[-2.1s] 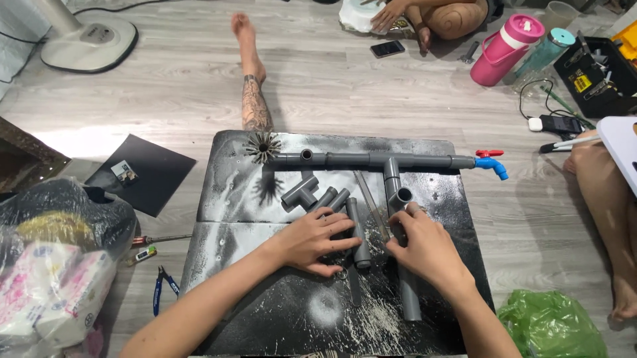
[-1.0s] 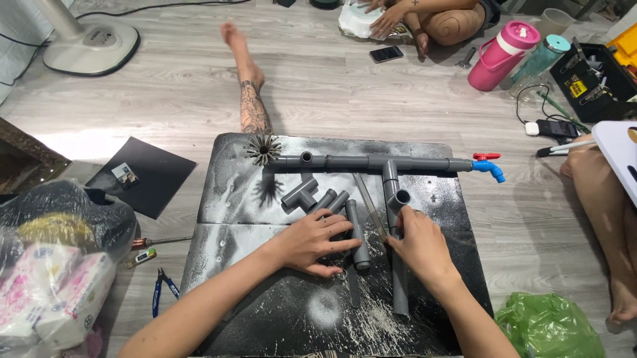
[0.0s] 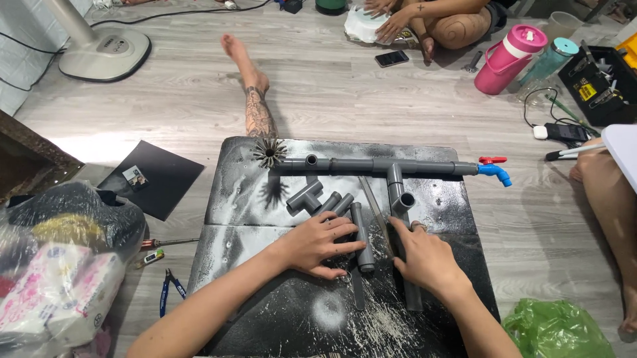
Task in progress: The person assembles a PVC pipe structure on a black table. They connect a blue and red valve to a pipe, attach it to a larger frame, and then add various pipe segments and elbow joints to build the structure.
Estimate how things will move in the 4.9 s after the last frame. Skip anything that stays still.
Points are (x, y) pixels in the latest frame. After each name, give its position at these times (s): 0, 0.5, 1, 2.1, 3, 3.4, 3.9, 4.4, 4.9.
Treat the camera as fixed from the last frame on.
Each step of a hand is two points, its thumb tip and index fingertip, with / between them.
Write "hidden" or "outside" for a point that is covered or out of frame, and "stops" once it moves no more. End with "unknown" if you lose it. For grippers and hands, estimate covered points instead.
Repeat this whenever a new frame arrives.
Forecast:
long metal file with black handle: (383, 227) (383, 227) (383, 227) (383, 227) (383, 227) (383, 227) (383, 227) (383, 227) (385, 240)
left hand: (346, 272)/(363, 244) (346, 274)/(363, 244) (346, 274)/(363, 245) (349, 275)/(364, 246) (348, 272)/(365, 244) (420, 313)/(435, 297) (420, 305)/(424, 298) (419, 306)/(425, 294) (414, 301)/(409, 290)
right hand: (397, 258)/(396, 223) (399, 255)/(393, 226) (400, 246)/(393, 224) (399, 229)/(392, 218) (398, 228)/(392, 226) (397, 227)/(394, 220) (396, 226)/(393, 220) (397, 227)/(393, 221) (407, 223)/(400, 218)

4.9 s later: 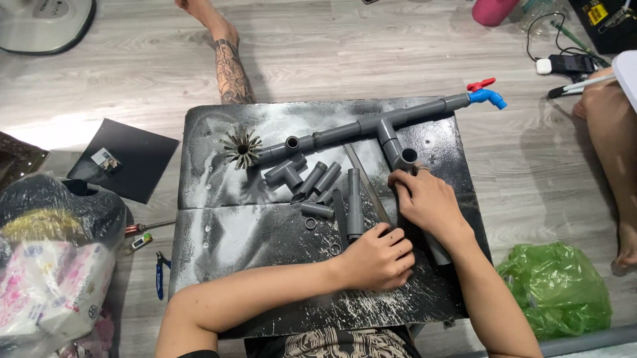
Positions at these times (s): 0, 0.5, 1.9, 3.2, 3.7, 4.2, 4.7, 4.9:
long metal file with black handle: (377, 206) (370, 209) (350, 207) stops
left hand: (408, 267)/(403, 257) (400, 285)/(391, 262) (373, 259)/(364, 262) (291, 169)/(290, 167) (299, 172)/(294, 167) (300, 168)/(290, 159) (294, 166)/(295, 146) (292, 162)/(290, 143)
right hand: (400, 186)/(393, 181) (388, 193)/(381, 172) (384, 199)/(378, 175) (375, 201)/(376, 177) (375, 200)/(376, 180) (374, 200)/(376, 179) (376, 198)/(377, 177) (379, 195)/(377, 181)

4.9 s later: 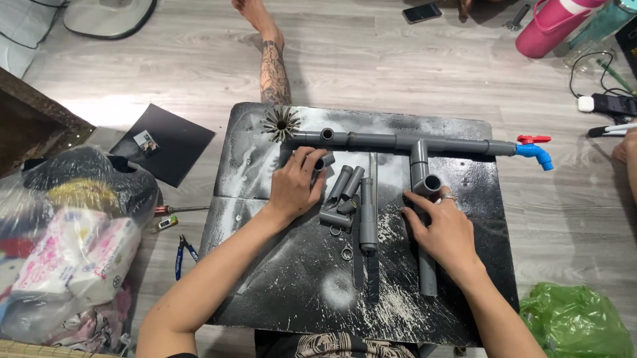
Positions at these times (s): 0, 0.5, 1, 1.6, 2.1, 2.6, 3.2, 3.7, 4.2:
left hand: (324, 168)/(326, 150) (333, 176)/(334, 167) (337, 185)/(335, 163) (323, 169)/(333, 160) (331, 173)/(331, 162) (334, 174)/(330, 162) (334, 176)/(331, 163) (338, 182)/(324, 187) (346, 227)/(333, 205)

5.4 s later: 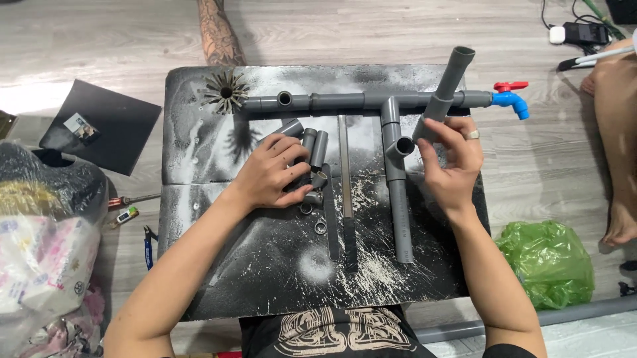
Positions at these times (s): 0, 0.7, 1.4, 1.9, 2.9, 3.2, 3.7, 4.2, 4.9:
gray PVC pipe segment with coupling: (442, 97) (444, 104) (432, 120) (429, 121) (421, 130) (420, 130) (418, 131) (422, 131) (424, 131)
left hand: (315, 186)/(304, 170) (311, 182)/(316, 154) (312, 182)/(315, 153) (314, 182)/(317, 152) (313, 181)/(317, 152) (313, 181)/(317, 151) (312, 182)/(314, 151) stops
right hand: (421, 136)/(427, 117) (419, 137)/(427, 129) (406, 146)/(425, 141) (406, 148)/(425, 145) (399, 151)/(419, 118) (399, 151)/(416, 120) (393, 150)/(409, 122) stops

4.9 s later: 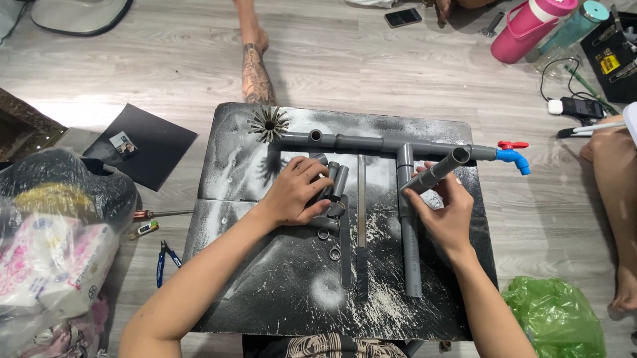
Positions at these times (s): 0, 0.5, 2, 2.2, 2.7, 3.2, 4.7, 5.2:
left hand: (332, 202)/(332, 181) (332, 197)/(331, 178) (331, 196)/(328, 175) (331, 196)/(328, 175) (333, 193)/(328, 176) (333, 191)/(326, 176) (326, 184)/(327, 173) (326, 184)/(327, 173)

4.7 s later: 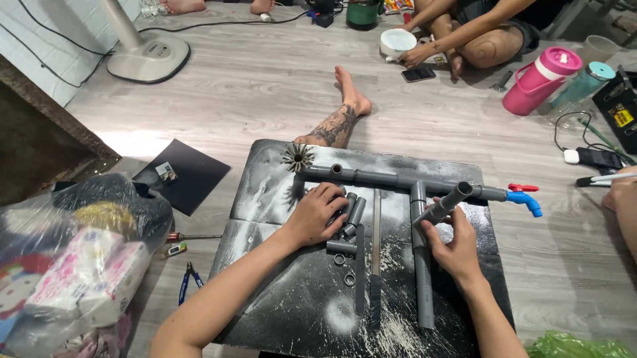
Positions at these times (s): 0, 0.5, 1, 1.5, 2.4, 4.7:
left hand: (345, 214)/(346, 203) (345, 214)/(346, 204) (341, 212)/(344, 204) (346, 211)/(349, 201) (344, 214)/(343, 203) (332, 208)/(344, 194)
right hand: (423, 221)/(433, 201) (423, 223)/(430, 205) (420, 223)/(431, 203) (421, 221)/(431, 202) (422, 222)/(431, 204) (366, 251)/(371, 228)

